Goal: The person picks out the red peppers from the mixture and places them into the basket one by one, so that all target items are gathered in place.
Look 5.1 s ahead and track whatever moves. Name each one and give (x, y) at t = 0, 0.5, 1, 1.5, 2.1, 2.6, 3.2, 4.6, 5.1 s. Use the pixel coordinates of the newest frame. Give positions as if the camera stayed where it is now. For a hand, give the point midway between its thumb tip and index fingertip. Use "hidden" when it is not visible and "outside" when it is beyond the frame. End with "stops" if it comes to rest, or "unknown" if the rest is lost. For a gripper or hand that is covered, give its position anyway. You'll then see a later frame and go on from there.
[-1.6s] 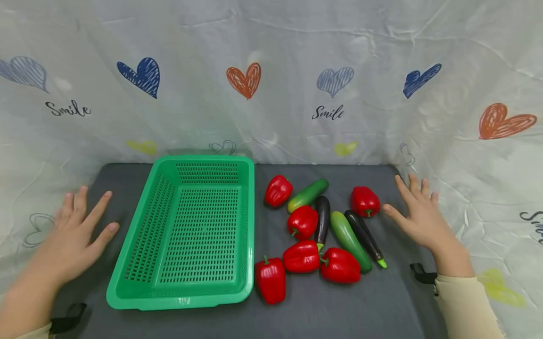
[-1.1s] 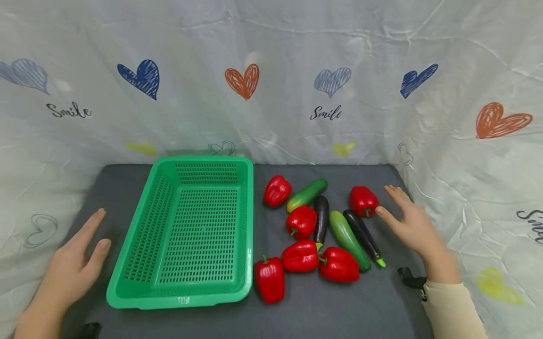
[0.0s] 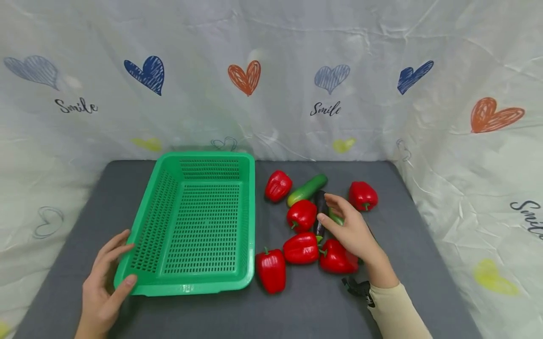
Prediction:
red bell pepper: (301, 216) (301, 216) (301, 216) (301, 216) (299, 218) (299, 218) (299, 217) (290, 206) (287, 203)
right hand: (320, 207) (305, 207) (300, 212) (298, 215) (297, 215) (296, 216) (296, 216) (289, 203) (285, 199)

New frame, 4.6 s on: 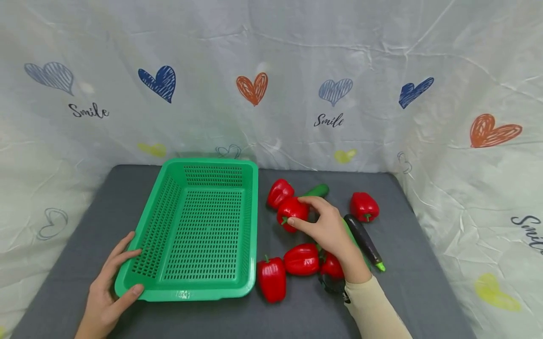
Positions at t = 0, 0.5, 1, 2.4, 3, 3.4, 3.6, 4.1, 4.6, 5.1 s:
red bell pepper: (293, 214) (289, 210) (281, 207) (248, 207) (235, 208) (225, 212) (221, 213) (213, 217) (209, 221) (204, 225)
right hand: (292, 210) (288, 206) (282, 203) (249, 202) (234, 204) (224, 208) (219, 209) (211, 213) (206, 216) (199, 221)

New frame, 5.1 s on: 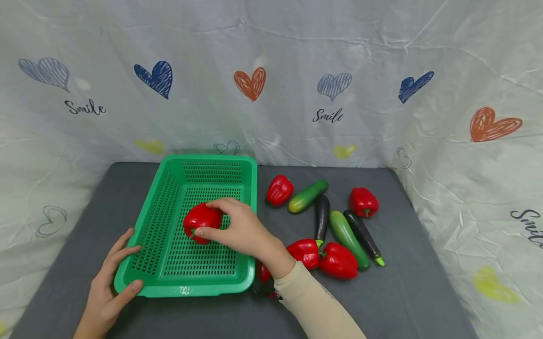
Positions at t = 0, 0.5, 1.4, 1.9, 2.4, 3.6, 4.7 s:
red bell pepper: (203, 222) (194, 226) (190, 231) (193, 237) (195, 240) (206, 246) (206, 246)
right hand: (198, 218) (190, 223) (185, 229) (186, 236) (186, 239) (186, 233) (187, 233)

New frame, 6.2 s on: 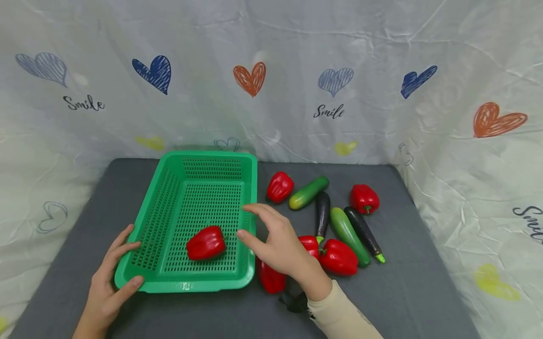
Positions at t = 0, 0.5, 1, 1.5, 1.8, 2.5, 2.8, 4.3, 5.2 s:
right hand: (237, 222) (256, 223) (262, 233) (265, 249) (265, 259) (264, 273) (265, 275) (265, 273) (268, 268)

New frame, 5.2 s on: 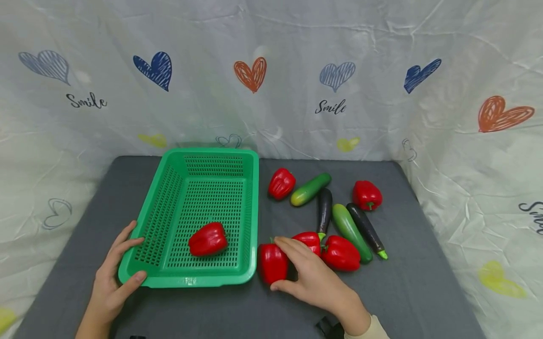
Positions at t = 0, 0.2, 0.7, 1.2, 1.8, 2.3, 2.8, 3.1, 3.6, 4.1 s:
red bell pepper: (273, 264) (274, 261) (276, 257) (276, 250) (277, 242) (277, 235) (275, 230) (272, 228) (263, 226) (258, 224)
right hand: (269, 265) (271, 262) (274, 257) (273, 251) (275, 243) (274, 237) (273, 232) (271, 230) (261, 228) (256, 225)

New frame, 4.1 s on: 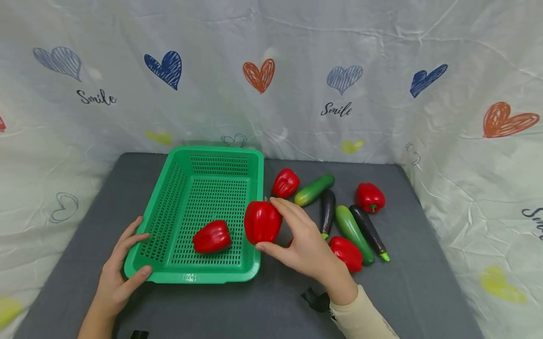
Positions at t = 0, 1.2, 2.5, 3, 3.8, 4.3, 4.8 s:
red bell pepper: (263, 222) (252, 213) (240, 206) (237, 203) (231, 201) (225, 201) (219, 201)
right hand: (261, 224) (251, 213) (237, 205) (235, 202) (226, 200) (219, 201) (212, 200)

